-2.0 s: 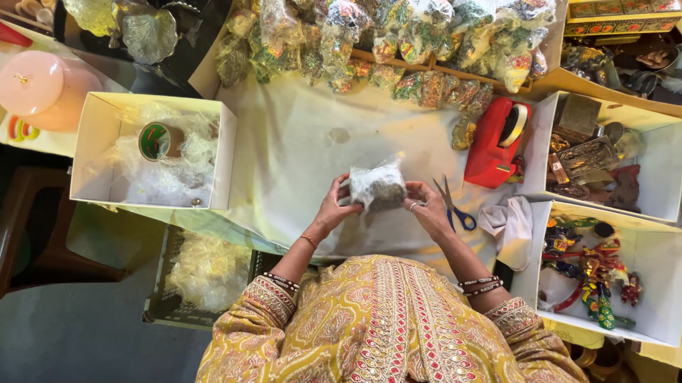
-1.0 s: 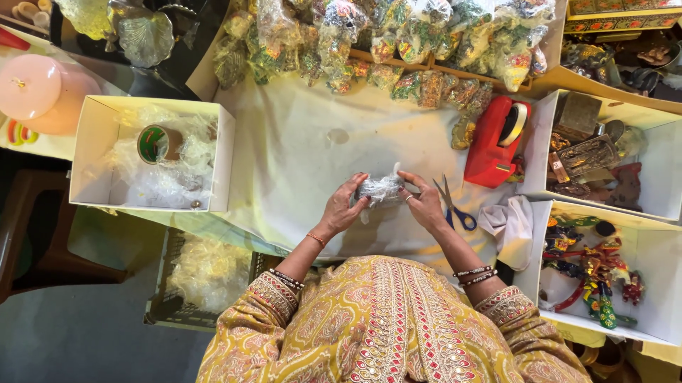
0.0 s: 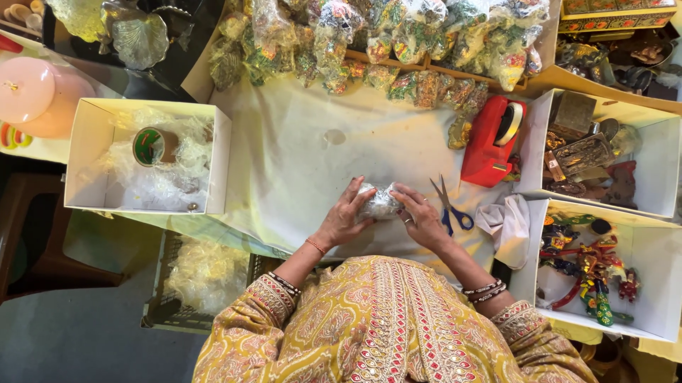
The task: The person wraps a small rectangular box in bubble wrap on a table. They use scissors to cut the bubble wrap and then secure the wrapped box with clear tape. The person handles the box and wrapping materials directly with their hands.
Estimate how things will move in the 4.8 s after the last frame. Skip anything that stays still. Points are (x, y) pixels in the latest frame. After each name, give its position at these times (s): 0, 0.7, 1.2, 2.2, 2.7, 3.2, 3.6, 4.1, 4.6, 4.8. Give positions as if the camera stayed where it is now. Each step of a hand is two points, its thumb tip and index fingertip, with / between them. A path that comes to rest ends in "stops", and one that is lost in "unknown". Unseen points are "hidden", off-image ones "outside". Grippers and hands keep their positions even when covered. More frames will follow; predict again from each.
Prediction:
small box in bubble wrap: (379, 202) (379, 191) (383, 197) (391, 194) (390, 191) (390, 193) (390, 189) (387, 189) (389, 186) (385, 173)
left hand: (371, 221)/(374, 189) (377, 219)/(378, 199) (378, 221)/(376, 185) (387, 212)/(397, 180) (388, 213)/(394, 186) (392, 208)/(395, 190) (394, 206)/(394, 191) (389, 203)/(395, 186) (389, 198)/(395, 180) (385, 186)/(389, 169)
right hand: (402, 213)/(392, 193) (400, 207)/(393, 196) (402, 212)/(405, 194) (402, 201)/(399, 187) (391, 215)/(398, 186) (394, 207)/(397, 189) (398, 204)/(399, 188) (400, 201)/(409, 189) (395, 209)/(395, 202) (391, 193)/(392, 187)

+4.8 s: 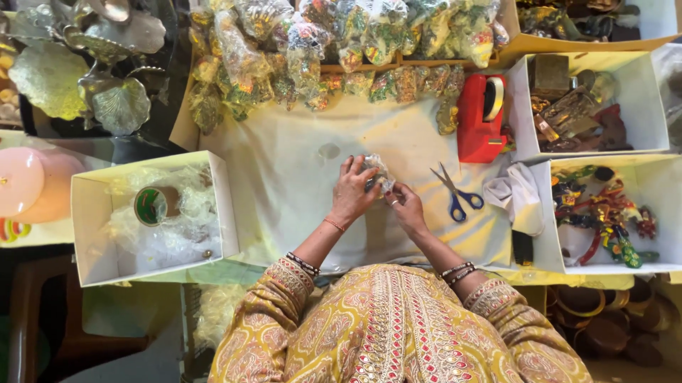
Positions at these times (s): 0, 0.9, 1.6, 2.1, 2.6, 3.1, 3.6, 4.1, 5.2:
right hand: (387, 193)/(386, 186) (417, 187)/(415, 182) (435, 197)/(432, 194) (408, 194)/(406, 191) (499, 138)/(497, 136) (492, 127)/(495, 130) (499, 127)/(498, 128) (495, 144)/(506, 139) (491, 146)/(493, 146)

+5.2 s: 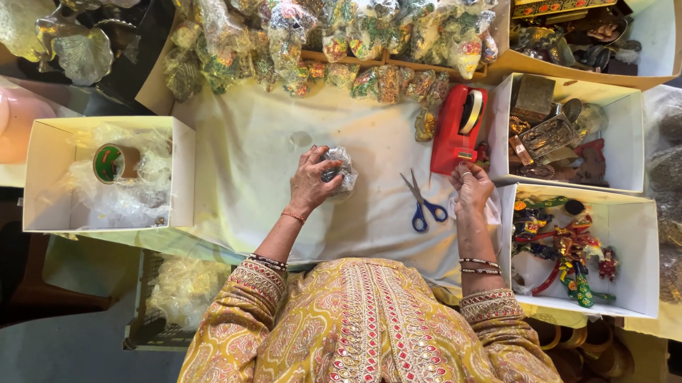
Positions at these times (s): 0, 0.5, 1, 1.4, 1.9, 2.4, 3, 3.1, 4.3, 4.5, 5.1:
right hand: (461, 163)/(464, 163) (463, 163)/(467, 164) (441, 178)/(444, 176) (356, 166)/(355, 166) (348, 168)/(352, 166) (394, 175)/(392, 175) (474, 156)/(474, 158) (476, 152)/(479, 154) (466, 160)/(477, 158) (465, 162)/(476, 160) (464, 164)/(476, 163)

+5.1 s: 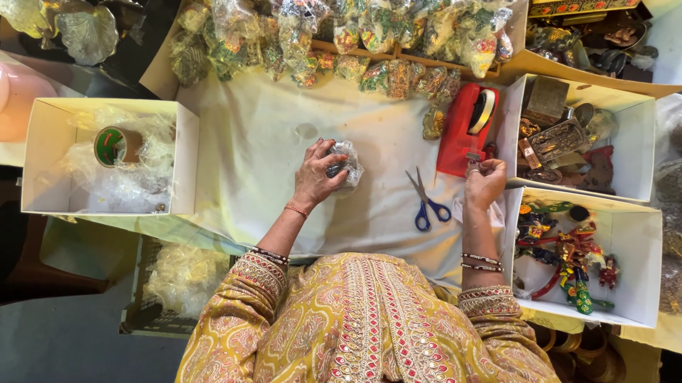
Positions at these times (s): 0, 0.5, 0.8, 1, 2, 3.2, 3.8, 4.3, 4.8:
small box in bubble wrap: (343, 164) (343, 164) (344, 165) (344, 164) (344, 164) (344, 165) (328, 155) (282, 142) (281, 156)
left hand: (345, 173)/(345, 160) (345, 173)/(345, 160) (346, 172)/(346, 160) (346, 173)/(347, 159) (346, 174)/(346, 161) (356, 197)/(345, 148) (339, 175)/(314, 145) (284, 144)/(252, 134) (292, 175)/(254, 152)
right hand: (472, 163)/(484, 163) (476, 163)/(486, 165) (451, 174)/(463, 169) (409, 171)/(416, 164) (351, 167)/(358, 157) (391, 185)/(390, 184) stops

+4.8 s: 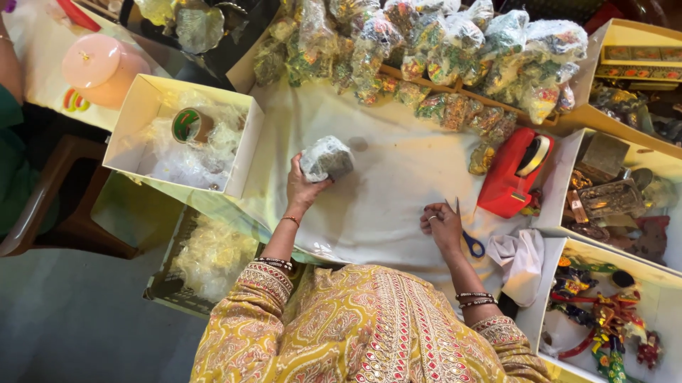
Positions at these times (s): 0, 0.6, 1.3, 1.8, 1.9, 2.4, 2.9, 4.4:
small box in bubble wrap: (326, 161) (332, 166) (330, 164) (317, 117) (311, 90) outside outside outside
left hand: (332, 180)/(303, 152) (335, 187)/(310, 159) (337, 184)/(311, 157) (320, 138)/(304, 117) (313, 112)/(297, 90) outside outside (380, 187)/(376, 162)

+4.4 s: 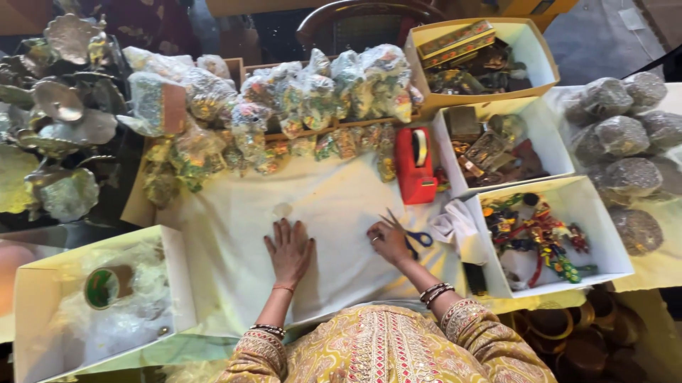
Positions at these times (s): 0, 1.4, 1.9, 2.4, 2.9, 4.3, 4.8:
long painted floral box: (456, 41) (456, 41) (458, 45) (449, 63) (456, 113) (365, 231) (365, 231)
left hand: (311, 240)/(296, 221) (344, 221)/(326, 206) (347, 224)/(329, 207) (344, 227)/(325, 213) (332, 233)/(310, 223) (348, 294)/(342, 274) (349, 295)/(344, 274)
right hand: (369, 234)/(368, 234) (479, 60)/(482, 55) (486, 36)/(495, 43) (474, 58)/(482, 59) (505, 118)/(503, 113) (477, 352)/(435, 335) unknown

